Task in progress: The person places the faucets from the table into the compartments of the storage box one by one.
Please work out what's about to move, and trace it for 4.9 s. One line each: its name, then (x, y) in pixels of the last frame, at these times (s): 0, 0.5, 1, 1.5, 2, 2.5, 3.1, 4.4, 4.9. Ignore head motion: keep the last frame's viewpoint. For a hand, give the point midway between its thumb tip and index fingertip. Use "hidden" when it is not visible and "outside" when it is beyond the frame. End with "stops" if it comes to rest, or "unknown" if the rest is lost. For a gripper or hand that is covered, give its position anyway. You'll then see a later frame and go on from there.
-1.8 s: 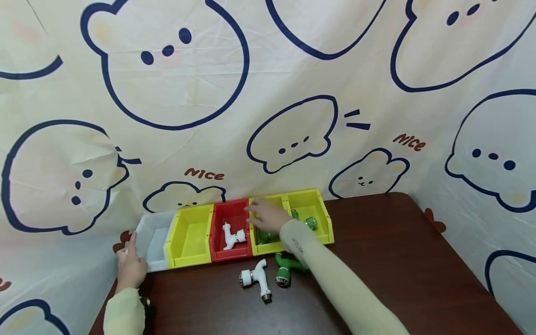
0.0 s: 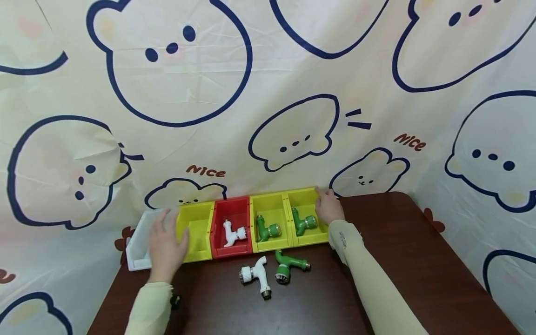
green plastic faucet: (286, 265) (286, 265) (286, 265) (294, 269) (295, 271) (287, 265) (282, 268) (284, 269) (277, 254)
left hand: (179, 219) (271, 252) (287, 271) (291, 276) (292, 278) (286, 272) (281, 276) (273, 263) (274, 251)

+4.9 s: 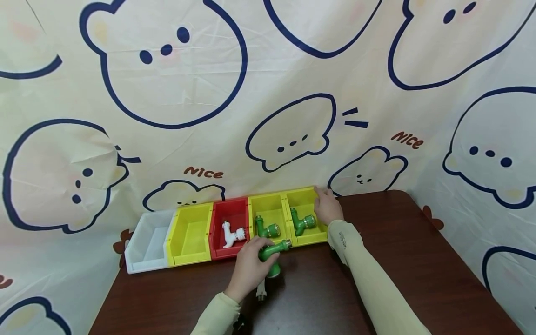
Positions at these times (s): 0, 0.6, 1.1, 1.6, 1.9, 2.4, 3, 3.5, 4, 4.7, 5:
green plastic faucet: (272, 255) (272, 253) (268, 251) (259, 244) (244, 236) (212, 226) (189, 223) (189, 225) (192, 226) stops
left hand: (272, 252) (270, 248) (264, 246) (252, 240) (237, 233) (203, 222) (180, 221) (179, 225) (182, 227) (187, 233) (187, 233)

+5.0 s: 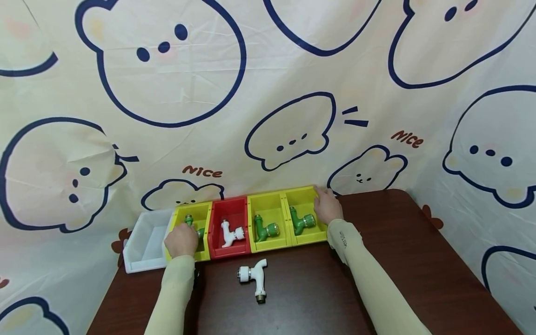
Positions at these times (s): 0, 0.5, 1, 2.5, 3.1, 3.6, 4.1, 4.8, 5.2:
green plastic faucet: (193, 228) (193, 228) (193, 228) (197, 233) (197, 235) (196, 237) stops
left hand: (186, 233) (186, 233) (186, 233) (184, 234) (186, 235) (207, 235) (251, 278) (256, 280) (256, 276)

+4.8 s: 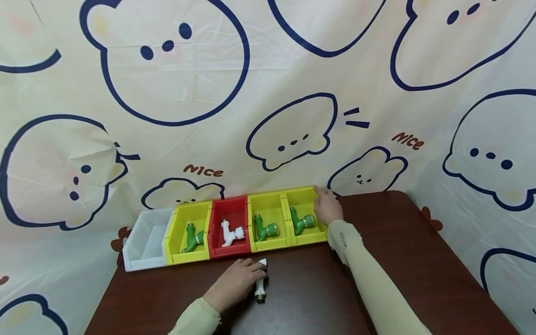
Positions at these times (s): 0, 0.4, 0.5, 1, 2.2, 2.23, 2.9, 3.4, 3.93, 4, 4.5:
white plastic faucet: (260, 280) (261, 278) (260, 276) (255, 266) (245, 255) (245, 254) (209, 234) (174, 228) (146, 230) (144, 232) (142, 237)
left hand: (256, 280) (256, 276) (256, 274) (252, 266) (242, 250) (242, 249) (204, 230) (168, 225) (137, 231) (136, 232) (131, 236)

